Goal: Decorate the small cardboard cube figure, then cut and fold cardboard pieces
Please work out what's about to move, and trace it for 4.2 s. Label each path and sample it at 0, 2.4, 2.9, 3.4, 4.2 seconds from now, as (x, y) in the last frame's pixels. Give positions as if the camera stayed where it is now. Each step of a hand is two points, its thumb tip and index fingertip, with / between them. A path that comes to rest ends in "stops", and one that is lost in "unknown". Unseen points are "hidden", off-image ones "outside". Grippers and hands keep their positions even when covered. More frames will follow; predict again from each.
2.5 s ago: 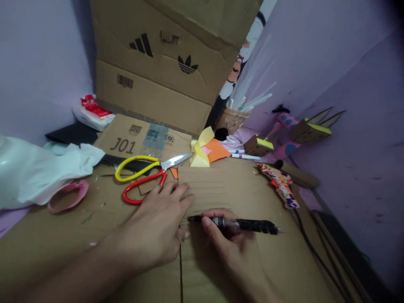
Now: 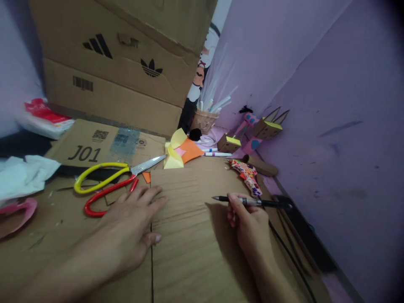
black pen: (251, 202) (221, 167) stops
creased rectangular cardboard piece: (188, 236) (168, 225) (161, 235) (179, 223) (179, 213)
right hand: (227, 194)/(228, 198) (213, 214)/(212, 219) (215, 221)/(188, 206) (214, 195)/(211, 211) (214, 196)/(202, 196)

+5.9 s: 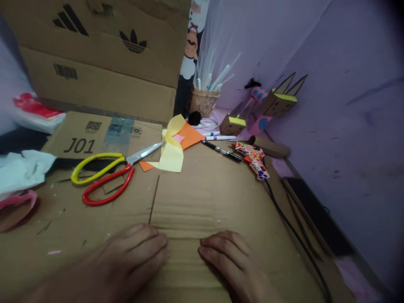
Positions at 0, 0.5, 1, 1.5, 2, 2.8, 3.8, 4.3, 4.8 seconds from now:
creased rectangular cardboard piece: (183, 240) (184, 237) (185, 206) (188, 208) (183, 236) (163, 214) (174, 184) (171, 184) (178, 209)
left hand: (138, 267)/(173, 254) (155, 247)/(167, 231) (164, 195)/(154, 173) (169, 207)/(167, 202) (170, 214)/(170, 201) (160, 179)/(160, 176) unknown
right hand: (215, 268)/(199, 252) (215, 242)/(208, 243) (207, 217)/(204, 209) (218, 225)/(226, 191) (205, 202)/(194, 200) (184, 215)/(182, 223) (215, 185)/(203, 189) (202, 209)/(208, 193) (208, 227)/(199, 226)

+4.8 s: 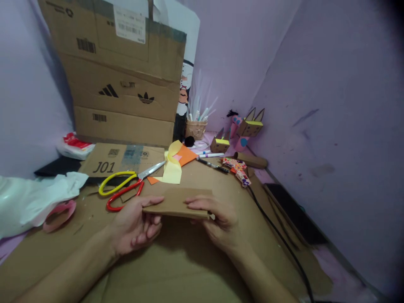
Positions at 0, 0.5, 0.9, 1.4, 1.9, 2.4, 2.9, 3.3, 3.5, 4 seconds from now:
creased rectangular cardboard piece: (179, 203) (184, 208) (185, 209) (189, 196) (195, 210) (197, 211) (199, 218) (198, 221) (197, 225) (188, 215)
left hand: (162, 196)/(155, 218) (165, 226)/(165, 204) (167, 217)/(177, 210) (175, 199)/(185, 190) (174, 210)/(186, 207) (182, 213)/(192, 211) (184, 214)/(194, 214) (185, 217)/(198, 218) (184, 222)/(201, 226) (175, 195)/(180, 198)
right hand: (198, 213)/(191, 206) (197, 208)/(196, 212) (195, 217)/(191, 211) (192, 202)/(186, 198) (195, 216)/(193, 211) (196, 216)/(190, 216) (192, 219)/(186, 222) (192, 221)/(182, 225) (189, 227)/(183, 229) (198, 200)/(198, 202)

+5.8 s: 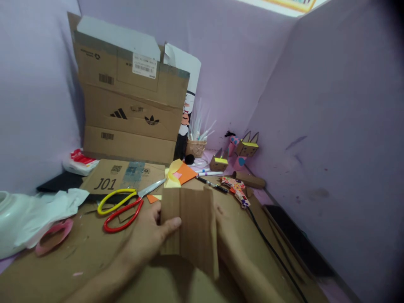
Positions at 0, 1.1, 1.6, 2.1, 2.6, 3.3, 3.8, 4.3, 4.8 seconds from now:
black pen: (212, 184) (212, 184) (212, 184) (212, 184) (212, 184) (212, 184) (212, 184) (209, 182) (234, 210)
creased rectangular cardboard piece: (189, 226) (189, 236) (187, 235) (186, 235) stops
left hand: (180, 217)/(176, 206) (195, 260)/(192, 240) (194, 250)/(192, 242) (179, 216)/(184, 217) (186, 211)/(183, 214) (188, 210)/(182, 214) stops
right hand: (215, 197)/(206, 202) (199, 251)/(188, 229) (196, 236)/(188, 229) (205, 234)/(191, 220) (202, 229)/(190, 211) (199, 247)/(185, 244) (210, 269)/(192, 269) (211, 184)/(210, 182) (229, 197)/(217, 190)

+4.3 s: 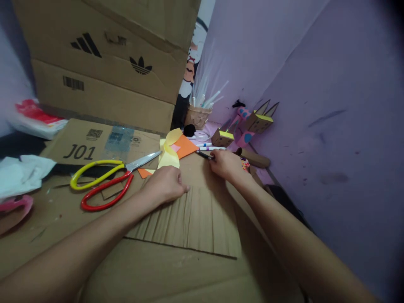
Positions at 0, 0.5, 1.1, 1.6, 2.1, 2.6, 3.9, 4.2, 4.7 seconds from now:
black pen: (211, 157) (248, 193) (228, 191) (222, 193) (222, 194) (223, 196) (225, 210) (227, 213) (229, 221)
right hand: (213, 160)/(212, 158) (242, 178)/(226, 168) (209, 184)/(205, 185) (201, 188)/(200, 187) (200, 189)/(198, 188) (201, 191)/(199, 191) (200, 203)/(197, 202) (200, 207)/(197, 205) (201, 216)/(197, 213)

